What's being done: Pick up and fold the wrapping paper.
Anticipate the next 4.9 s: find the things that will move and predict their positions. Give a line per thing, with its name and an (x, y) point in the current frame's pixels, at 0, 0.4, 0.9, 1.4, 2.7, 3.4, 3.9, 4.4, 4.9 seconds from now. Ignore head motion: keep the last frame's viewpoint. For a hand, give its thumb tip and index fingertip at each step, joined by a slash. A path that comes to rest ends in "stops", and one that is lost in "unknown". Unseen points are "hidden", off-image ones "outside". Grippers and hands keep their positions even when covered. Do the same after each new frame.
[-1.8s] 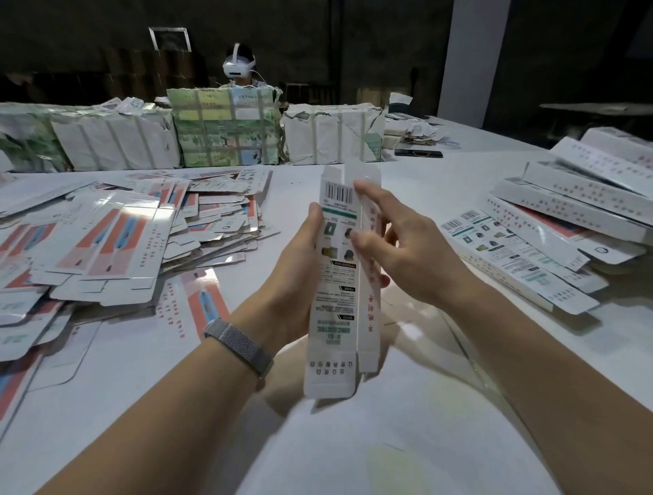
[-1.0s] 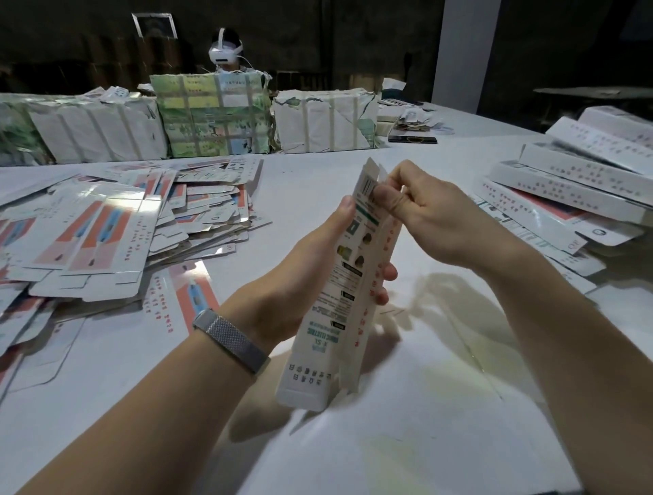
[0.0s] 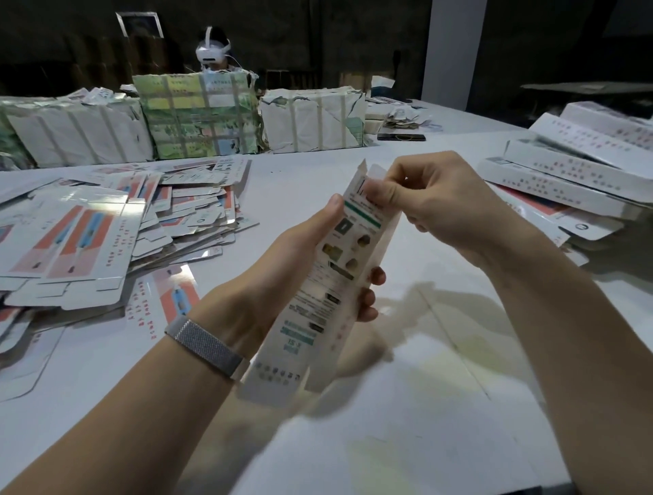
white printed toothbrush carton: (324, 284) (346, 292) (338, 284) (341, 295) (345, 321) (339, 309) (364, 250) (464, 201) (503, 228)
white printed toothbrush carton: (166, 300) (166, 300) (166, 300) (166, 300) (166, 300) (166, 300) (166, 300) (166, 300) (213, 302)
left hand: (344, 199)/(385, 247) (350, 198)/(350, 178) (327, 203)/(324, 167) (329, 200)/(332, 184) (352, 214)/(358, 178) (331, 198)/(336, 179) (293, 168)/(306, 149) (315, 211)/(328, 200) (249, 270)/(256, 250)
right hand: (365, 179)/(393, 206) (369, 158)/(391, 174) (350, 179)/(330, 158) (351, 192)/(353, 139) (366, 188)/(358, 197) (371, 161)/(334, 178) (327, 237)/(331, 160) (471, 201)/(455, 176) (350, 235)/(334, 225)

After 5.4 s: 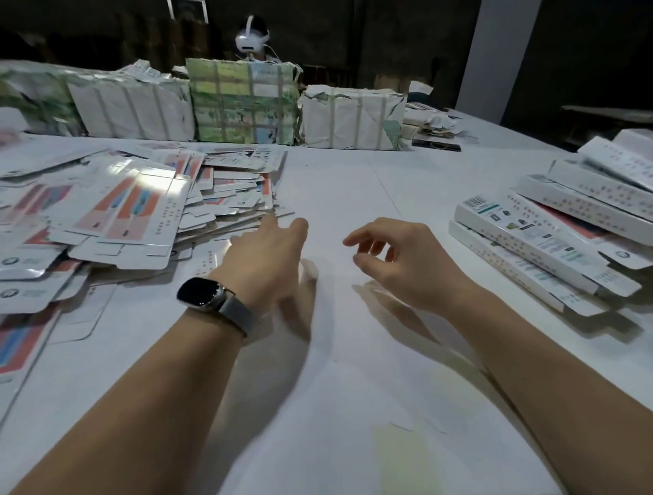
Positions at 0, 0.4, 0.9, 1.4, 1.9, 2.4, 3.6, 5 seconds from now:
white printed toothbrush carton: (212, 260) (253, 222) (341, 140) (365, 236) (373, 265) (373, 262) (397, 267) (392, 284)
left hand: (276, 259)/(294, 237) (316, 271)/(343, 255) (313, 144)/(307, 89) (359, 196)/(367, 163) (377, 190)/(412, 201) (381, 219)/(387, 181) (413, 212)/(414, 228) (383, 204)/(386, 181)
right hand: (358, 256)/(343, 248) (357, 259)/(341, 259) (393, 192)/(421, 142) (377, 208)/(393, 158) (392, 186)/(395, 142) (393, 203)/(384, 166) (411, 170)/(418, 151) (402, 196)/(409, 179)

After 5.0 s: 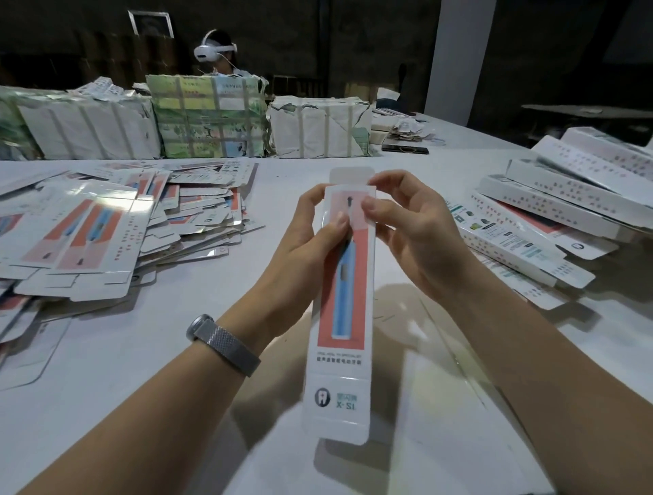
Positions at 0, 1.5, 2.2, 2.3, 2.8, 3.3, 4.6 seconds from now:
white printed toothbrush carton: (343, 301) (326, 319) (342, 310) (365, 291) (419, 263) (496, 250) (508, 250)
white printed toothbrush carton: (104, 235) (104, 235) (104, 235) (104, 235) (104, 235) (104, 235) (307, 222)
left hand: (345, 214)/(347, 191) (352, 230)/(350, 199) (351, 223)/(349, 192) (349, 210)/(338, 181) (323, 205)/(327, 189) (280, 214)/(291, 208) (295, 233)/(312, 183)
right hand: (363, 205)/(369, 188) (376, 183)/(352, 200) (379, 178)/(352, 190) (376, 173)/(358, 167) (399, 250)/(407, 236) (468, 234)/(453, 218) (349, 201)/(356, 168)

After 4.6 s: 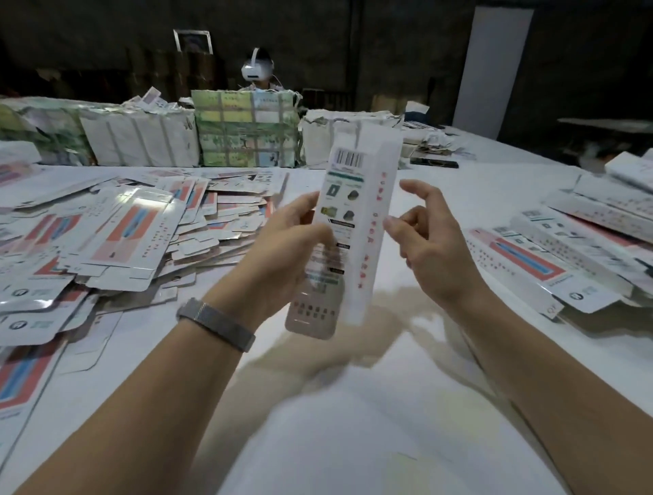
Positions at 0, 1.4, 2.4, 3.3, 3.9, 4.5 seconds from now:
white printed toothbrush carton: (345, 233) (383, 304) (391, 282) (402, 310) (380, 337) (383, 346)
left hand: (331, 243)/(349, 196) (385, 240)/(415, 278) (383, 244)/(357, 173) (386, 245)/(375, 188) (402, 275)/(384, 196) (403, 296)/(397, 204)
right hand: (385, 214)/(393, 182) (422, 201)/(440, 230) (391, 215)/(405, 160) (402, 229)/(412, 190) (403, 221)/(390, 225) (407, 220)/(402, 234)

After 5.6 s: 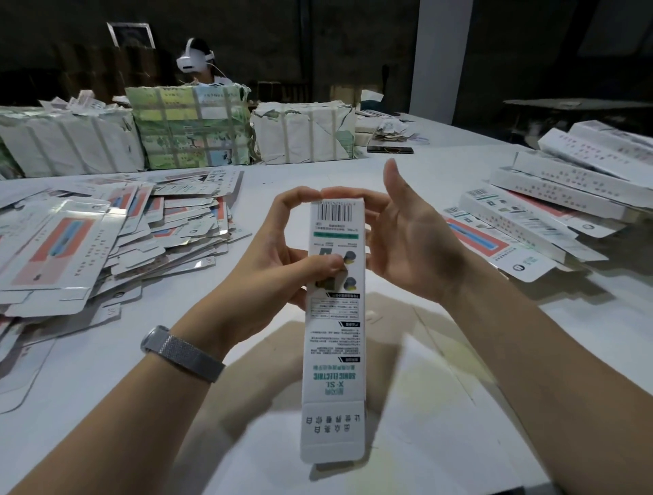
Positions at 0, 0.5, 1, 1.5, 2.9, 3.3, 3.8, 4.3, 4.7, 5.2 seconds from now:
white printed toothbrush carton: (336, 325) (355, 263) (450, 214) (489, 229) stops
white printed toothbrush carton: (66, 250) (66, 250) (66, 250) (66, 250) (317, 249) (298, 266) (296, 298) (303, 310) (308, 291) (315, 299)
left hand: (342, 261)/(322, 204) (317, 216)/(293, 190) (308, 240)/(310, 218) (231, 249)/(228, 224) (332, 270)/(344, 212) (277, 209)/(331, 221) (267, 197)/(324, 226) (299, 211)/(332, 242) (283, 201)/(296, 180) (295, 202)/(302, 179)
right hand: (377, 161)/(320, 188) (308, 256)/(321, 182) (464, 224)/(456, 214) (367, 231)/(357, 217) (330, 213)/(344, 151) (301, 201)/(298, 165) (295, 206)/(308, 207) (316, 185)/(341, 210) (317, 194)/(313, 177) (334, 203)/(336, 169)

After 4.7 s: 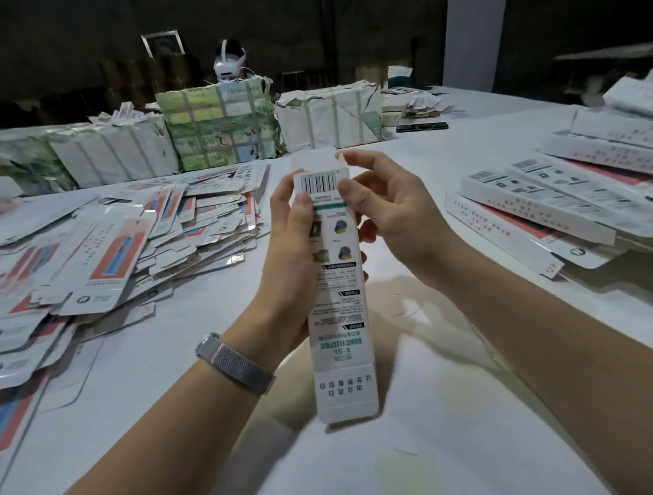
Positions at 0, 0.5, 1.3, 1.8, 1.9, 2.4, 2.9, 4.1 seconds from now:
white printed toothbrush carton: (335, 288) (340, 297) (350, 317) (337, 310) (335, 308) (372, 253) (558, 210) (582, 214)
white printed toothbrush carton: (100, 260) (100, 260) (100, 260) (100, 260) (100, 260) (100, 260) hidden (178, 224)
left hand: (303, 192)/(317, 169) (316, 193)/(323, 167) (340, 200)/(344, 164) (317, 192)/(335, 172) (314, 191)/(333, 173) (309, 175)/(311, 128) (320, 195)/(346, 171) (183, 263)/(192, 215)
right hand: (340, 181)/(335, 163) (359, 190)/(359, 152) (362, 175)/(361, 190) (363, 161)/(336, 181) (360, 162)/(331, 179) (316, 220)/(309, 162) (544, 169)/(527, 153) (322, 263)/(305, 263)

